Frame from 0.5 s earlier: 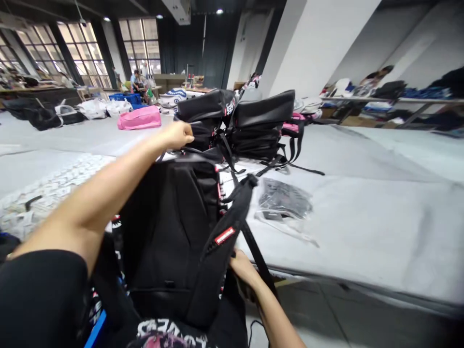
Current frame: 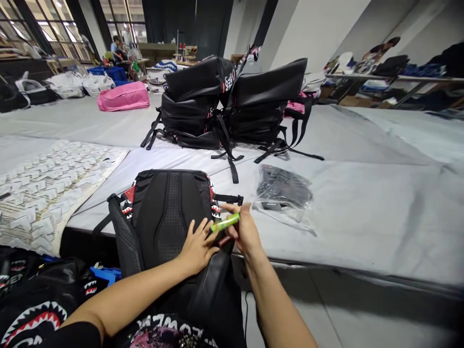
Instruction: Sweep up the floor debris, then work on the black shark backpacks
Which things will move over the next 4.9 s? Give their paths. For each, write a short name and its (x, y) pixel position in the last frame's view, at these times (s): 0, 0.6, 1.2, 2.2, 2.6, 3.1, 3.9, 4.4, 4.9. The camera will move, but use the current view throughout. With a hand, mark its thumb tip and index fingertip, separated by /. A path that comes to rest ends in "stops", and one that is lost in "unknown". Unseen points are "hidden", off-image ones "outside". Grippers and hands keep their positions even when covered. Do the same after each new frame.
black shark backpack: (173, 232) (173, 229) (171, 224) (168, 215) (167, 214) (169, 214) (168, 224) (170, 226) (192, 247)
green marker pen: (225, 222) (214, 223) (222, 218) (222, 211) (218, 211) (218, 213) (219, 218) (208, 223) (200, 231)
left hand: (216, 247)/(219, 231) (210, 207)/(200, 202) (197, 209)/(198, 199) (199, 217)/(196, 214) (199, 218)/(197, 214) (199, 218)/(198, 214) (193, 213)/(195, 204) (186, 216)/(180, 204) (185, 206)/(194, 183)
right hand: (248, 203)/(222, 207) (211, 227)/(211, 216) (213, 216)/(216, 213) (211, 207)/(213, 213) (208, 209)/(210, 214) (208, 210)/(210, 214) (209, 213)/(209, 212) (195, 221)/(187, 211) (198, 231)/(186, 225)

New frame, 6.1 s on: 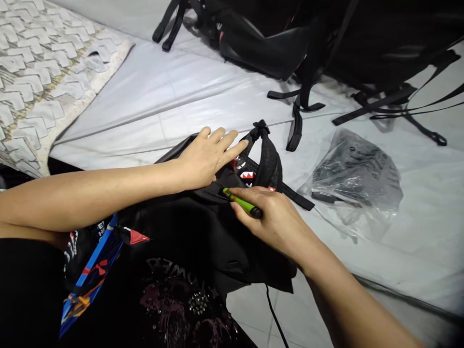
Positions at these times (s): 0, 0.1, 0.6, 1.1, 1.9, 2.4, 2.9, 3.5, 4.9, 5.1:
black shark backpack: (210, 222) (210, 221) (208, 217) (205, 215) (205, 214) (204, 215) (199, 226) (197, 226) (177, 220) (182, 221)
green marker pen: (243, 203) (242, 203) (239, 201) (236, 199) (236, 199) (232, 198) (211, 193) (210, 195) (192, 184) (285, 215)
left hand: (215, 173)/(247, 141) (215, 174)/(252, 141) (219, 177)/(258, 140) (218, 176)/(254, 139) (218, 176)/(255, 140) (219, 179)/(254, 139) (185, 178)/(221, 131) (173, 168)/(208, 131) (177, 160)/(198, 129) (176, 161)/(197, 130)
right hand: (232, 201)/(222, 191) (233, 202)/(223, 190) (231, 203)/(221, 198) (237, 202)/(223, 197) (233, 201)/(221, 192) (229, 200)/(223, 195) (208, 196)/(199, 184) (202, 195)/(194, 183) (186, 184)/(187, 185) (269, 195)/(254, 187)

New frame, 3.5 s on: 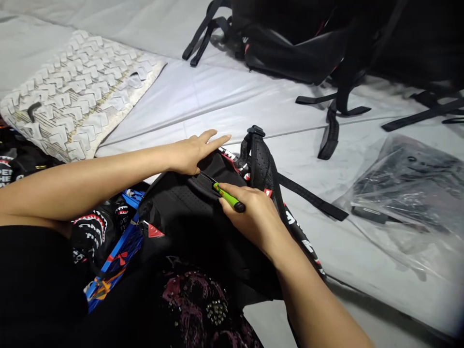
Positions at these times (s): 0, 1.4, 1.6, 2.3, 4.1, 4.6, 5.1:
black shark backpack: (214, 227) (194, 219) (200, 221) (207, 220) (211, 221) (202, 222) (208, 227)
green marker pen: (228, 197) (211, 185) (309, 221) hidden hidden (193, 159) (193, 165)
small black card: hidden hidden hidden (369, 213) (358, 229) stops
left hand: (194, 170)/(229, 136) (198, 162)/(219, 134) (197, 163)/(219, 135) (197, 164)/(216, 136) (184, 179)/(181, 156) (182, 176)/(180, 154) (180, 176)/(180, 153)
right hand: (221, 197)/(213, 185) (205, 185)/(206, 186) (291, 199)/(274, 190) (371, 225)/(362, 217) (213, 177)/(206, 177) (185, 163)/(184, 163) (188, 169)/(181, 165)

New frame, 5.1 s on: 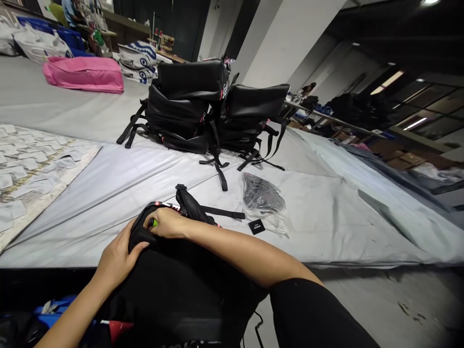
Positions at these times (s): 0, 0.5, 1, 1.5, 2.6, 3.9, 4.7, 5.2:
black shark backpack: (185, 276) (179, 273) (177, 268) (183, 269) (313, 57) (252, 169) (246, 150) (246, 148)
green marker pen: (154, 223) (153, 225) (155, 233) (222, 224) hidden hidden hidden (247, 176)
right hand: (151, 229)/(143, 227) (150, 231)/(144, 231) (152, 232)/(148, 229) (201, 232)/(196, 233) (283, 206)/(279, 179) (268, 213)/(272, 200) (243, 177)/(245, 167) (243, 176)/(247, 165)

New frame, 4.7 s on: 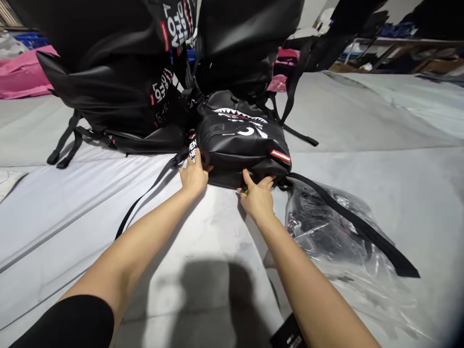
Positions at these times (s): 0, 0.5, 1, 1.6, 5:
black shark backpack: (241, 140) (243, 137) (238, 138) (229, 135) hidden
stack of black backpacks: (116, 72) (120, 74) (138, 90) (115, 79) (115, 79)
left hand: (208, 166)/(197, 150) (144, 150)/(117, 138) (155, 135)/(132, 121) (169, 147)/(160, 132) unknown
right hand: (241, 190)/(245, 169) (243, 186)/(249, 166) (241, 181)/(248, 164) (232, 157)/(236, 134) unknown

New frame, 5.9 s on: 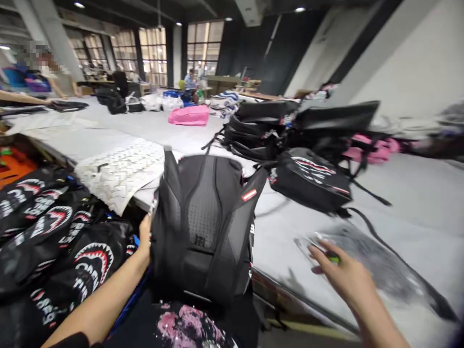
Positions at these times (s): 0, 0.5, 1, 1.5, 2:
green marker pen: hidden hidden (257, 236) (252, 250) (276, 223)
black shark backpack: (138, 229) (214, 230) (210, 233) (214, 234) (215, 222)

